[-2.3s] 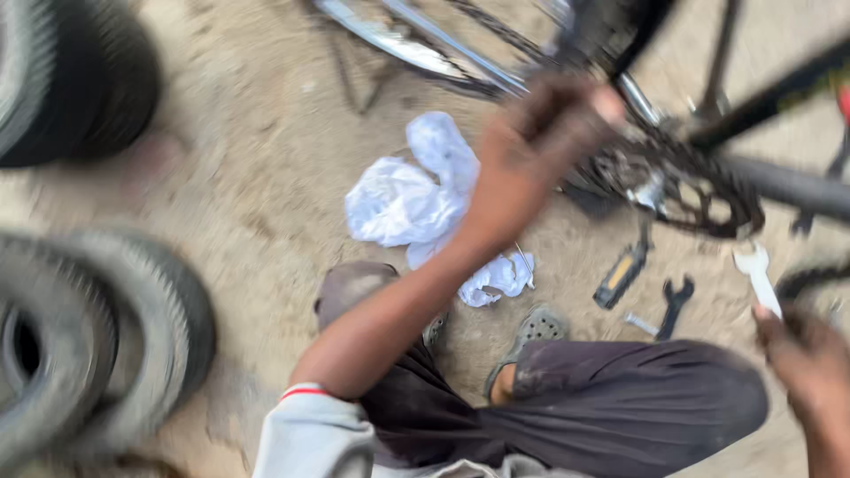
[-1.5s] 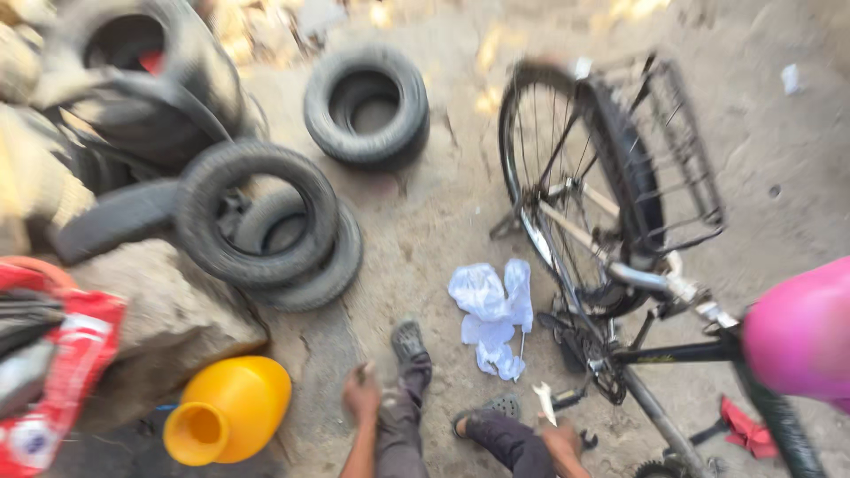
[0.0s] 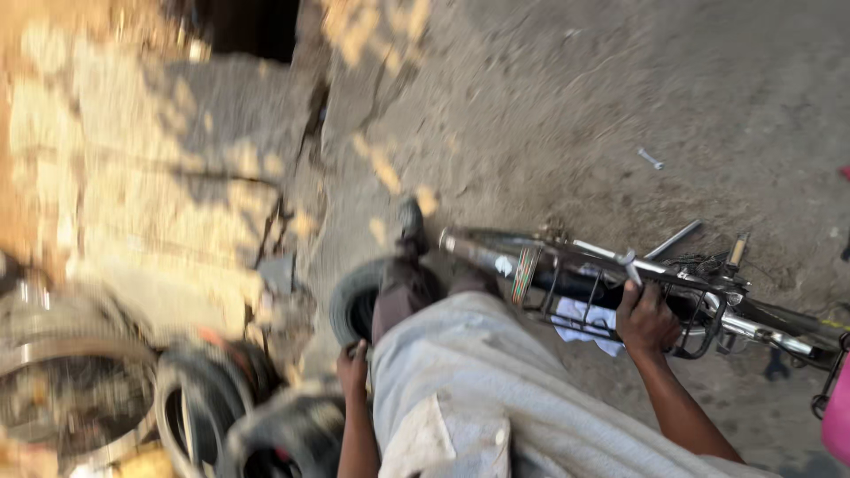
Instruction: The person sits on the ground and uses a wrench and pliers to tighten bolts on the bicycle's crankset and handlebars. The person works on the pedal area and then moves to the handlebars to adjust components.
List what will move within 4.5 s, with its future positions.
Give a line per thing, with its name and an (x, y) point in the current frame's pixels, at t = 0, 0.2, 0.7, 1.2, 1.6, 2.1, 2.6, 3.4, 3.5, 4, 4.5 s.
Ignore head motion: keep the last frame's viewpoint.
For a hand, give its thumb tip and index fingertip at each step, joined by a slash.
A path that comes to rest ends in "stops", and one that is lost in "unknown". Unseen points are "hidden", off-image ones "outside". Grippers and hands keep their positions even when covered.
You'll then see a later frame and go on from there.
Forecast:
silver combination wrench: (634, 274) (624, 277) (629, 273) (643, 265) (606, 222) (633, 191) (637, 195) (663, 252) (662, 252) (657, 249) (668, 248)
bicycle pedal with silver crank arm: (737, 252) (737, 252) (737, 252) (737, 252) (737, 252) (737, 252) (682, 252) (711, 255) (705, 256) (726, 252) (726, 252)
left hand: (364, 337)/(358, 340) (355, 266)/(342, 264) (351, 195)/(341, 188) (490, 16)/(480, 13) outside (822, 103)/(825, 97) (682, 238)/(692, 250) (709, 240)/(722, 245) (705, 241)/(714, 244) (794, 239)/(801, 242) outside
right hand: (629, 283)/(643, 289) (621, 286)/(635, 296) (628, 278)/(642, 289) (637, 263)/(632, 293) (612, 220)/(609, 219) (652, 177)/(638, 181) (648, 192)/(638, 186) (660, 238)/(662, 239) (662, 239)/(665, 241) (666, 235)/(658, 234) (662, 219)/(667, 229)

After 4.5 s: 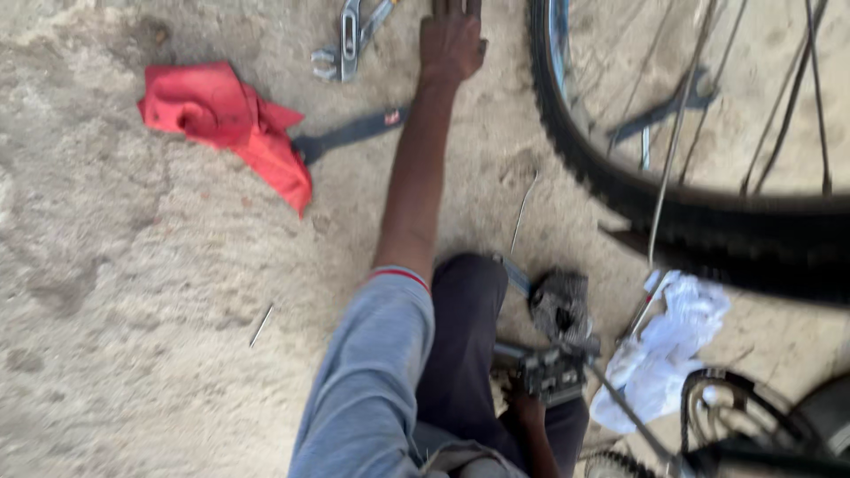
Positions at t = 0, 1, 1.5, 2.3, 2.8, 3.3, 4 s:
silver combination wrench: (538, 356) (538, 377) stops
small ring spanner with red band: hidden (457, 245) outside outside (647, 461) (624, 474) (635, 445)
bicycle pedal with silver crank arm: (551, 376) (551, 376) (551, 376) (598, 355) (599, 352) (561, 327) (573, 348)
left hand: (476, 40)/outside (449, 305)/(446, 299) outside outside/(688, 427) (664, 469)/(662, 406) (642, 442)/(661, 383) (671, 452)/(698, 417)
right hand: (502, 396)/(505, 364) (526, 406)/(529, 399) outside outside (650, 462)/(653, 454) outside (641, 446)/(638, 438)

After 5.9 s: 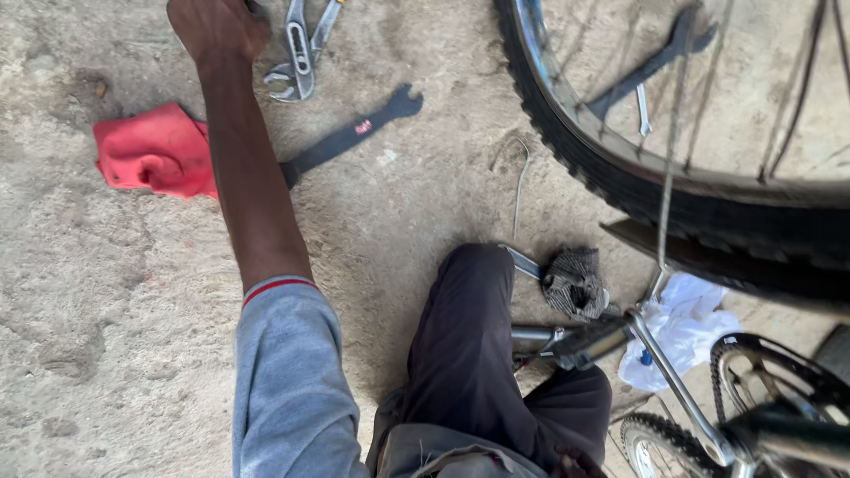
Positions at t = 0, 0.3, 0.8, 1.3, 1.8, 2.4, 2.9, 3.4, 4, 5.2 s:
cross-shaped socket wrench: hidden (248, 29) (392, 430) outside outside outside outside (585, 414) outside outside
right hand: (561, 445)/(556, 440) (572, 451)/(565, 444) (552, 453)/(558, 441) outside outside outside outside/(641, 472) outside outside (651, 477)/(650, 454)

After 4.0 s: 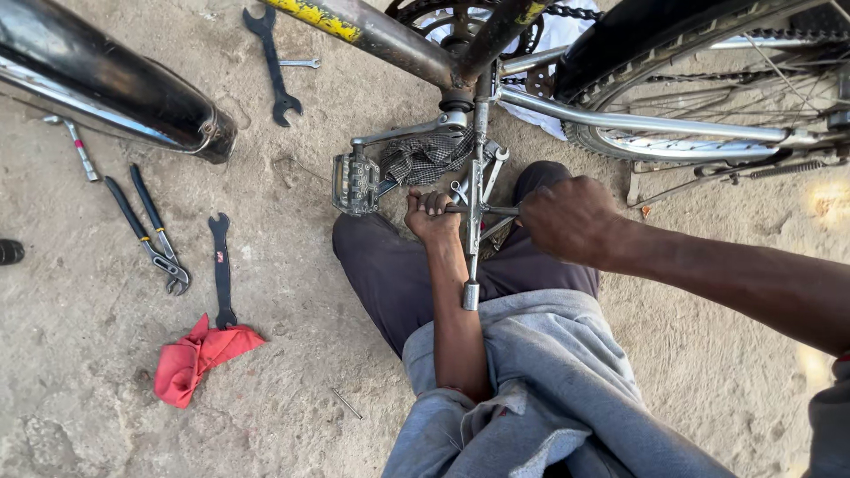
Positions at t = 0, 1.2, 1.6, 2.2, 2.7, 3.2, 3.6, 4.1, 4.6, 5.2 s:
left hand: (408, 195)/(413, 192) (412, 193)/(426, 190) (418, 194)/(427, 186) (454, 190)/(470, 185) (492, 186)/(509, 188) (488, 205)/(513, 201) (443, 194)/(464, 183) (345, 189)/(384, 199) (344, 197)/(378, 210) (355, 187)/(378, 199)
right hand: (548, 222)/(565, 233) (484, 186)/(482, 174) (469, 191)/(491, 166) (459, 195)/(489, 150) (474, 219)/(471, 204) (467, 206)/(472, 204) (489, 223)/(473, 197) (474, 240)/(505, 211) (469, 246)/(508, 227) (467, 241)/(493, 208)

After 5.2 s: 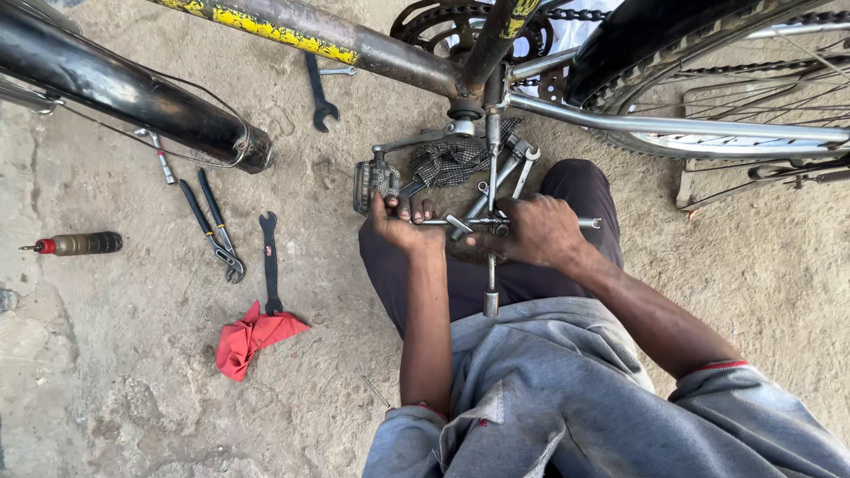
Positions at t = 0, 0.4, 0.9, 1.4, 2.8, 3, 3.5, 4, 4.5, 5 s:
left hand: (371, 193)/(391, 204) (373, 187)/(388, 192) (363, 179)/(375, 180) (365, 187)/(372, 181) (355, 186)/(371, 197) (353, 184)/(370, 193) (349, 185)/(369, 193) (347, 188)/(367, 197) (366, 189)/(381, 197) (349, 189)/(371, 201)
right hand: (470, 249)/(504, 214) (471, 248)/(506, 215) (525, 222)/(541, 207) (523, 222)/(536, 203) (525, 235)/(530, 206) (525, 232)/(527, 207) (513, 221)/(529, 198) (518, 216)/(525, 197) (518, 231)/(540, 221) (514, 229)/(524, 215)

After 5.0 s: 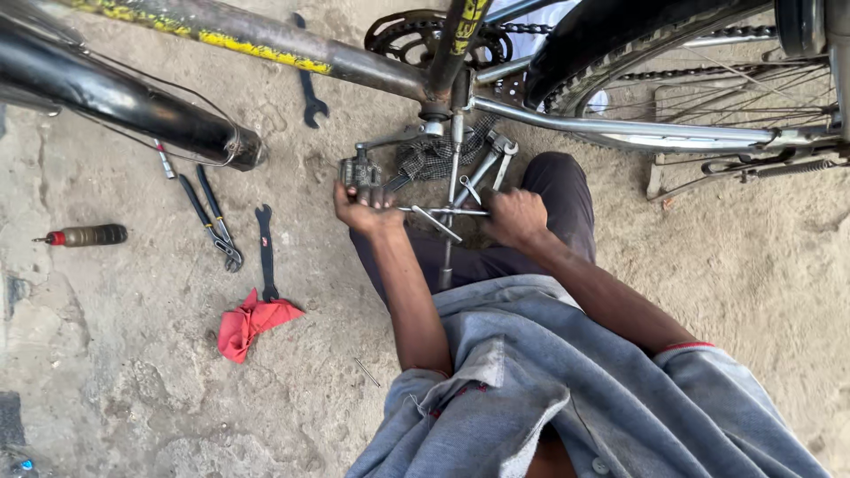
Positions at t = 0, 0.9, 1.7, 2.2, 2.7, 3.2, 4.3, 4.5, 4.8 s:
cross-shaped socket wrench: (450, 211) (448, 208) (441, 206) (483, 221) (665, 197) (768, 294) (648, 234) (574, 230) (617, 263)
left hand: (330, 183)/(350, 194) (325, 185)/(349, 194) (327, 167)/(349, 187) (391, 193)/(414, 206) (457, 283)/(446, 215) (508, 298)/(507, 216) (509, 261)/(535, 259) (467, 230)/(499, 222) (463, 275)/(500, 262)
right hand: (482, 220)/(492, 207) (481, 219)/(497, 208) (460, 212)/(468, 201) (472, 222)/(500, 179) (633, 176)/(644, 141) (805, 270)/(794, 185) (668, 223)/(665, 199) (620, 305)/(680, 183) (647, 336)/(775, 198)

